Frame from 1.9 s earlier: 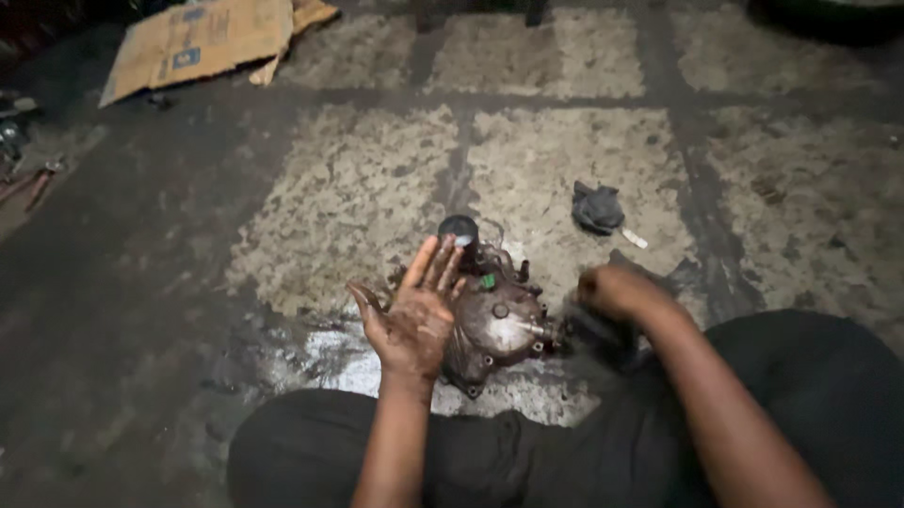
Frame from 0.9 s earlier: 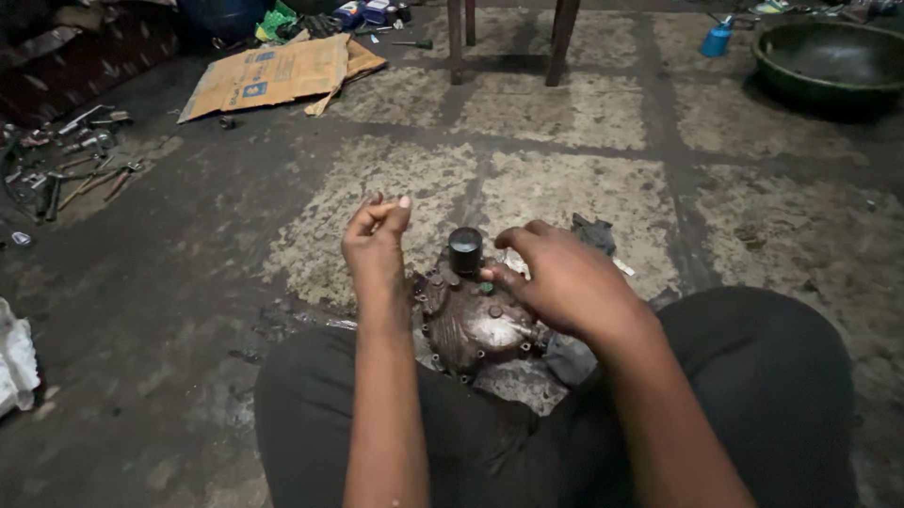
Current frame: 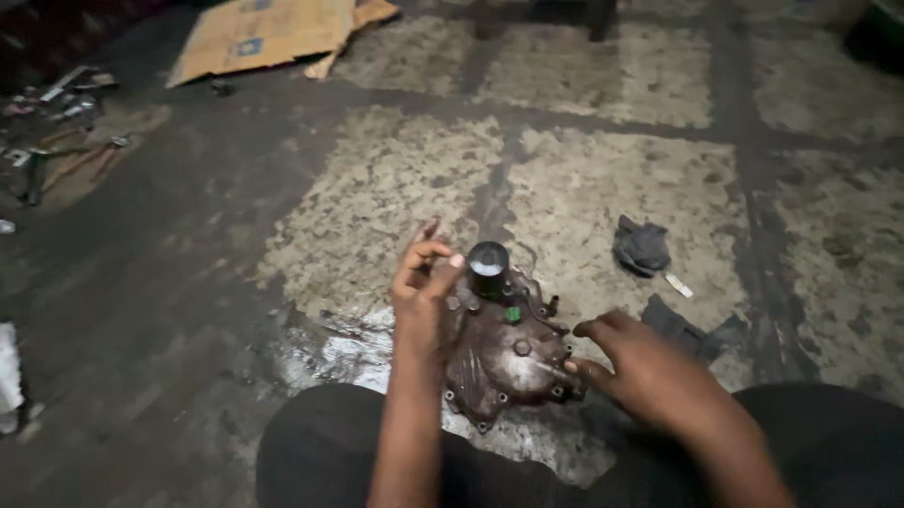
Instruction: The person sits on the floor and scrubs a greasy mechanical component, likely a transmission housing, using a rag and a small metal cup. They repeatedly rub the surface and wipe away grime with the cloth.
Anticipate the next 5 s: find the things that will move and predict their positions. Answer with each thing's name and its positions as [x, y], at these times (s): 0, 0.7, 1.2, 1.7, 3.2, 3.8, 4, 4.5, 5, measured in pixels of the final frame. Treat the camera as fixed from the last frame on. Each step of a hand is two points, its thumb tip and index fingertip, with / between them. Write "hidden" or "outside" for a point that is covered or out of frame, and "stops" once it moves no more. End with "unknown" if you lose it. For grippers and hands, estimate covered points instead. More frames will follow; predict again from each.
dark grey rag: hidden hidden hidden hidden [684, 371] [692, 367] [690, 362] [640, 364] [631, 370]
left hand: [459, 259]/[449, 251] [402, 291]/[390, 267] [420, 296]/[420, 281] [427, 293]/[416, 282] stops
right hand: [574, 367]/[577, 328] [589, 363]/[596, 332] [591, 377]/[601, 343] [635, 367]/[632, 353] [668, 396]/[670, 386] [705, 390]/[715, 364] [696, 384]/[716, 363] [622, 375]/[633, 357] [630, 378]/[633, 367]

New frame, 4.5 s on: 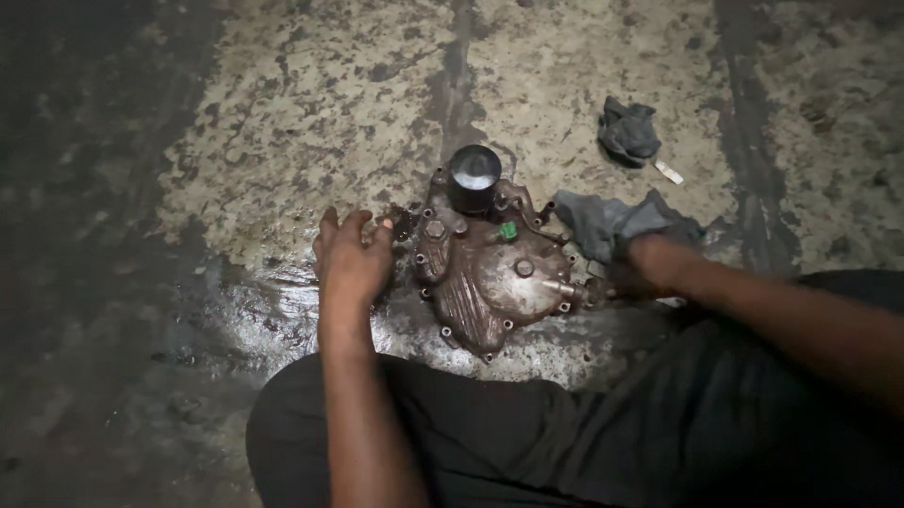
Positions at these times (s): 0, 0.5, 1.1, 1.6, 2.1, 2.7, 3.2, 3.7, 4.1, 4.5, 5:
greasy metal engine cover with black filter: [492, 268] [492, 268] [492, 268] [492, 268] [492, 268] [477, 273] [456, 260] [465, 265] stops
dark grey rag: [629, 271] [615, 276] [634, 251] [634, 246] [635, 248] [657, 247] stops
small dark-handled scrubbing brush: hidden hidden [648, 283] [648, 290] [649, 284] [529, 270] [469, 258] [481, 270] [487, 252] [473, 246] [488, 234]
left hand: [385, 224]/[367, 213] [386, 226]/[368, 215] [386, 225]/[366, 213] [385, 225]/[367, 212] [385, 227]/[365, 214] [414, 227]/[407, 218] [416, 218]/[412, 217] [428, 229]/[407, 224] [434, 227]/[411, 229] [432, 227]/[410, 230] [431, 227]/[403, 236]
right hand: [612, 287]/[620, 264] [615, 285]/[616, 273] [632, 274]/[625, 258] [619, 278]/[614, 258] [615, 282]/[602, 256] [530, 262]/[507, 251] [481, 262]/[469, 254] [496, 276]/[495, 275] [500, 273]/[502, 273] [481, 259]/[486, 263] [499, 259]/[504, 255]

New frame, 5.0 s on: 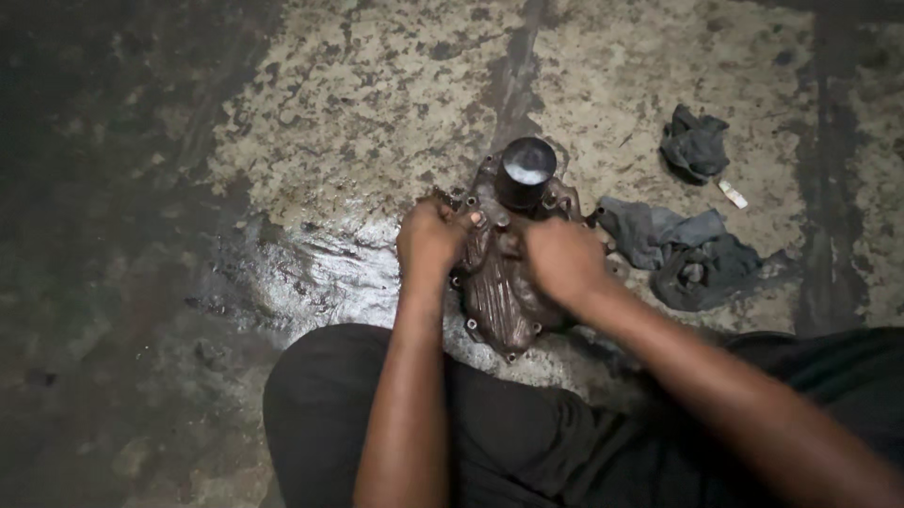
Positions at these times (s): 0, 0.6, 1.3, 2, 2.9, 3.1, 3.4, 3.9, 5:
greasy metal engine cover with black filter: [513, 258] [508, 260] [507, 258] [512, 255] [520, 243] [522, 261] [518, 249] [522, 262] [533, 250]
small dark-handled scrubbing brush: [530, 233] [520, 253] [516, 239] [524, 262] [602, 296] [585, 321] [515, 273] [514, 335] [591, 296]
right hand: [537, 259]/[541, 256] [532, 268]/[536, 269] [530, 248]/[527, 243] [517, 278]/[524, 274] [517, 275]/[521, 277] [515, 310]/[519, 311] [533, 288]/[530, 279] [527, 345]/[516, 336] [524, 289]/[525, 293]

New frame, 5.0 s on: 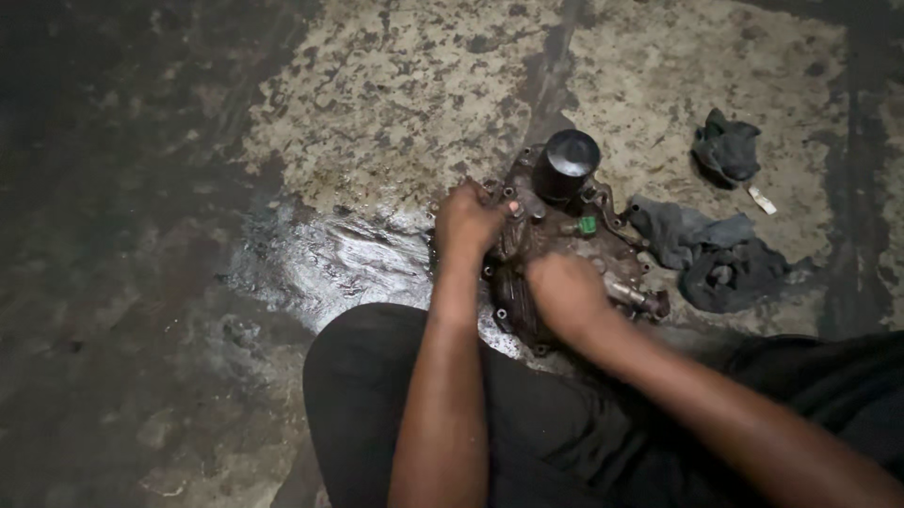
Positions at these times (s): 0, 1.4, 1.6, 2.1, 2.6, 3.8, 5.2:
small dark-handled scrubbing brush: [610, 294] [547, 251] [614, 280] [528, 263] [528, 266] [525, 254] [612, 279]
right hand: [543, 284]/[544, 288] [550, 265]/[551, 263] [542, 267]/[536, 263] [544, 272]/[525, 259] [531, 268]/[526, 262] [542, 264]/[548, 251] [546, 267]/[548, 269]

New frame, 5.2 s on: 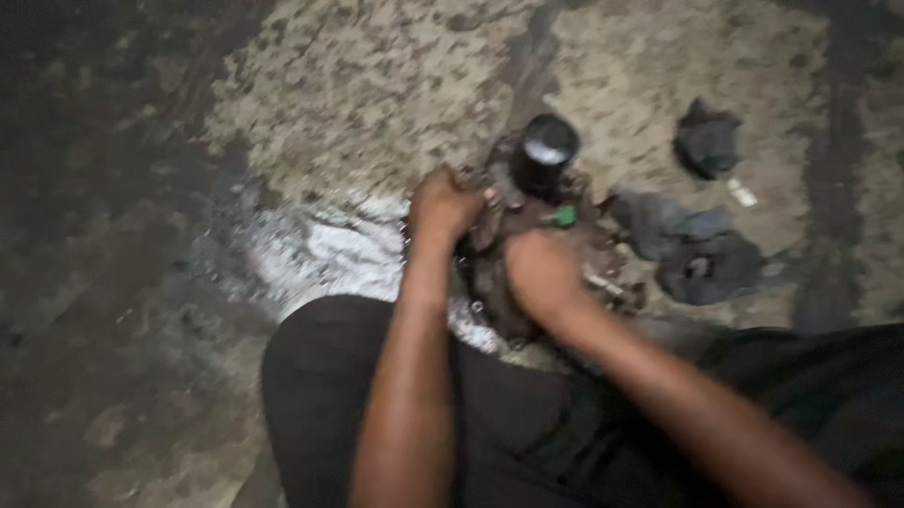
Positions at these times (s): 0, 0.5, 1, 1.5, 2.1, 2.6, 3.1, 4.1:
greasy metal engine cover with black filter: [534, 229] [531, 242] [533, 245] [528, 239] [525, 243] [527, 254] [520, 240] [520, 244]
small dark-handled scrubbing brush: [586, 275] [585, 298] [582, 309] [574, 294] [571, 299] [587, 320] [607, 231] [594, 247]
left hand: [489, 197]/[456, 194] [484, 201]/[456, 200] [485, 201]/[457, 199] [485, 204]/[458, 205] [484, 206]/[458, 204] [480, 205]/[465, 204] [462, 186]/[455, 191] [464, 182]/[460, 186]
right hand: [520, 263]/[522, 265] [514, 281]/[514, 282] [509, 289]/[511, 292] [508, 280]/[507, 280] [501, 287]/[499, 280] [514, 323]/[508, 316] [535, 213]/[524, 200] [538, 232]/[523, 212]

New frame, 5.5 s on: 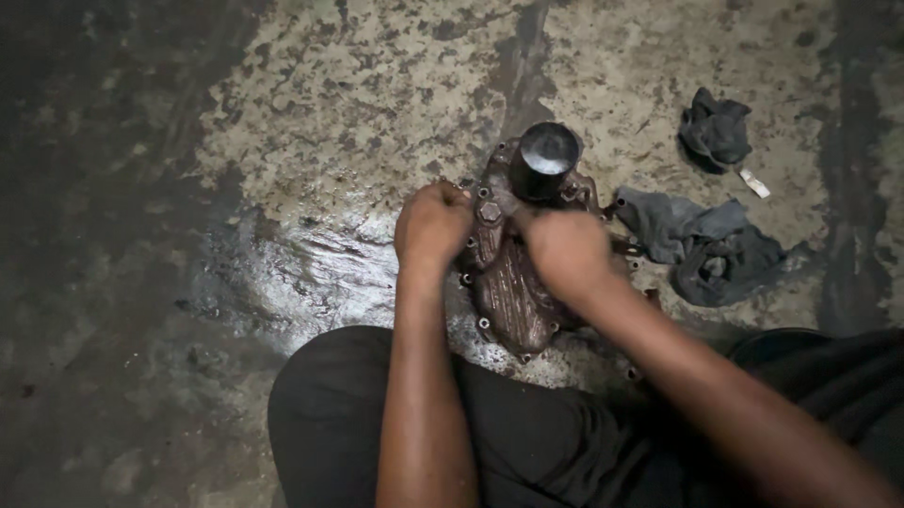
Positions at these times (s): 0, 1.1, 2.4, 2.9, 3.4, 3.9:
small dark-handled scrubbing brush: [616, 247] [639, 255] [610, 252] [618, 248] [601, 284] [609, 276]

